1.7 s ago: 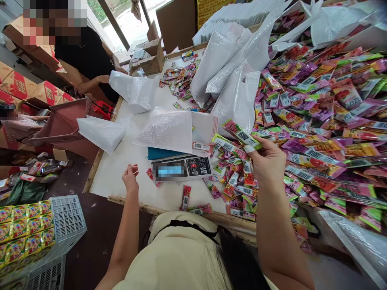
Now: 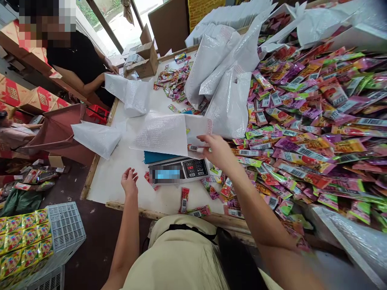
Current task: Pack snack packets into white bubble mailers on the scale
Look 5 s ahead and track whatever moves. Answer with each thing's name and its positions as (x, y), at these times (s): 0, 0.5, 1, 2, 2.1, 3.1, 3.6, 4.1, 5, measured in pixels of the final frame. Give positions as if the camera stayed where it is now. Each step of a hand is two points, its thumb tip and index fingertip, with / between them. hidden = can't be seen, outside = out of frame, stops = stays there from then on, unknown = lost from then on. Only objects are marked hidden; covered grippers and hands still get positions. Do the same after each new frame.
white bubble mailer: (168, 134) (168, 134) (168, 134) (168, 134) (168, 134) (168, 134) (168, 134) (168, 134) (95, 109)
pink snack packet: (196, 148) (252, 145) hidden hidden hidden hidden hidden hidden hidden
green and red snack packet: hidden hidden hidden (249, 139) (250, 139) (194, 144) (194, 144) (194, 144) hidden
long red snack packet: hidden hidden hidden hidden hidden (230, 159) (241, 144) (258, 147) hidden
left hand: (131, 170)/(130, 169) (132, 171)/(132, 171) (129, 174)/(129, 175) (131, 174)/(132, 173) (132, 173)/(132, 172) (134, 172)/(134, 172) (133, 173)/(132, 173) (132, 172)/(132, 172) (120, 140)/(111, 139)
right hand: (206, 149)/(198, 141) (242, 143)/(247, 127) (190, 132)/(187, 131) (258, 158)/(260, 155) (260, 159)/(262, 156) (244, 161)/(238, 159) (257, 151)/(252, 145) (271, 158)/(268, 152) (89, 116)/(84, 120)

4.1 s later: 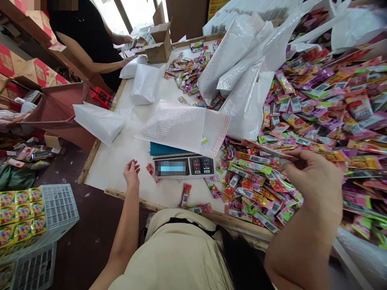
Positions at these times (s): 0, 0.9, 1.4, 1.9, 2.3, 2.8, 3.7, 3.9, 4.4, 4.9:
white bubble mailer: (183, 128) (106, 89) (140, 75) (150, 83) stops
white bubble mailer: hidden hidden hidden hidden outside hidden (173, 120) (181, 120) stops
left hand: (134, 160)/(133, 160) (124, 126)/(113, 124) (147, 102)/(138, 100) (137, 136)/(133, 134) (134, 153)/(133, 152) (152, 135)/(154, 132) (142, 137)/(134, 135) (140, 140)/(132, 137) (133, 150)/(127, 148) (135, 152)/(129, 150)
right hand: (283, 163)/(281, 157) (95, 95)/(88, 98) (217, 52)/(212, 43) (241, 86)/(245, 79) (287, 79)/(287, 79) unknown

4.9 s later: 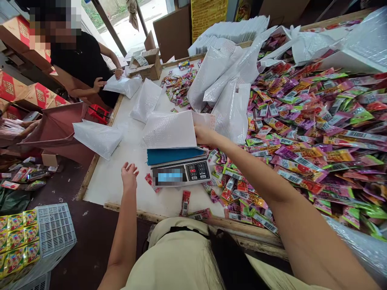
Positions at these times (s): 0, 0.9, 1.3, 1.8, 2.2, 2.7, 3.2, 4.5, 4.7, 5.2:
yellow and green snack packet: hidden hidden (284, 152) (193, 130) hidden hidden hidden hidden hidden hidden
orange and green snack packet: hidden hidden hidden hidden (227, 122) (288, 149) hidden hidden hidden hidden
small pink snack packet: hidden hidden hidden hidden hidden hidden (286, 153) (206, 134) (206, 134) hidden
left hand: (134, 163)/(128, 162) (136, 166)/(131, 165) (135, 167)/(131, 166) (139, 165)/(135, 163) (135, 169)/(131, 167) (136, 168)/(132, 166) (136, 169)/(133, 167) (135, 168)/(132, 167) (135, 167)/(132, 166) (140, 144)/(138, 142)

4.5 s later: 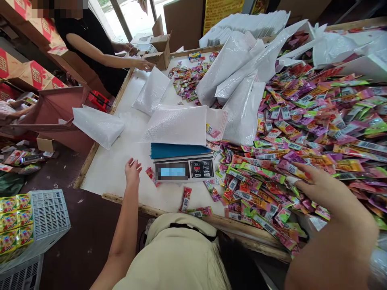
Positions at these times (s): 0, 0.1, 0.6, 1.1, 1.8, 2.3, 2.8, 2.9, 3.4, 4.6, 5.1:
white bubble mailer: (183, 126) (183, 126) (177, 126) (120, 108) (142, 93) (147, 89) stops
white bubble mailer: (242, 111) (242, 111) (242, 111) (242, 111) (242, 111) (236, 115) (246, 103) (274, 77) (168, 116) (178, 126) (178, 126)
left hand: (137, 160)/(133, 158) (136, 159)/(133, 158) (143, 135)/(141, 133) (131, 139)/(123, 136) unknown
right hand: (290, 175)/(286, 163) (279, 166)/(275, 155) (204, 121)/(206, 117) (88, 93)/(77, 100) (151, 85)/(143, 80) (243, 98)/(245, 85) (272, 82)/(274, 82) (270, 57)/(269, 61) (192, 90)/(184, 92) (177, 129)/(169, 122) (210, 131)/(194, 123)

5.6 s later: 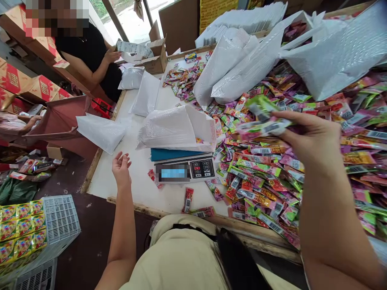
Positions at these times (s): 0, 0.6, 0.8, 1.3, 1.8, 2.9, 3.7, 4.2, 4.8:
bunch of green and pink snack packets: (264, 121) (298, 136) (295, 136) hidden hidden hidden hidden hidden hidden
red snack packet: hidden hidden hidden hidden hidden hidden hidden (242, 146) (198, 132)
left hand: (126, 155)/(122, 153) (129, 155)/(124, 153) (129, 155)/(125, 153) (132, 153)/(129, 151) (128, 157)/(126, 156) (131, 157)/(129, 156) (130, 160)/(129, 159) (131, 161)/(130, 159) (134, 158)/(132, 157)
right hand: (266, 126)/(270, 112) (301, 135)/(313, 122) (300, 135)/(310, 123) (217, 136)/(202, 128) unknown

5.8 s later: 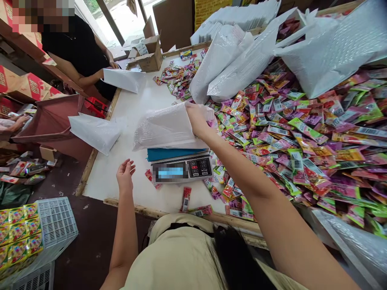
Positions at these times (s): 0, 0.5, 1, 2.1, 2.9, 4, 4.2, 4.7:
green-edged snack packet: hidden hidden (234, 159) (206, 123) hidden hidden hidden hidden
left hand: (130, 161)/(129, 160) (131, 162)/(131, 162) (131, 163)/(130, 163) (134, 161)/(133, 160) (131, 158)/(131, 157) (131, 150)/(131, 149) (131, 153)/(130, 152) (129, 156)/(128, 155)

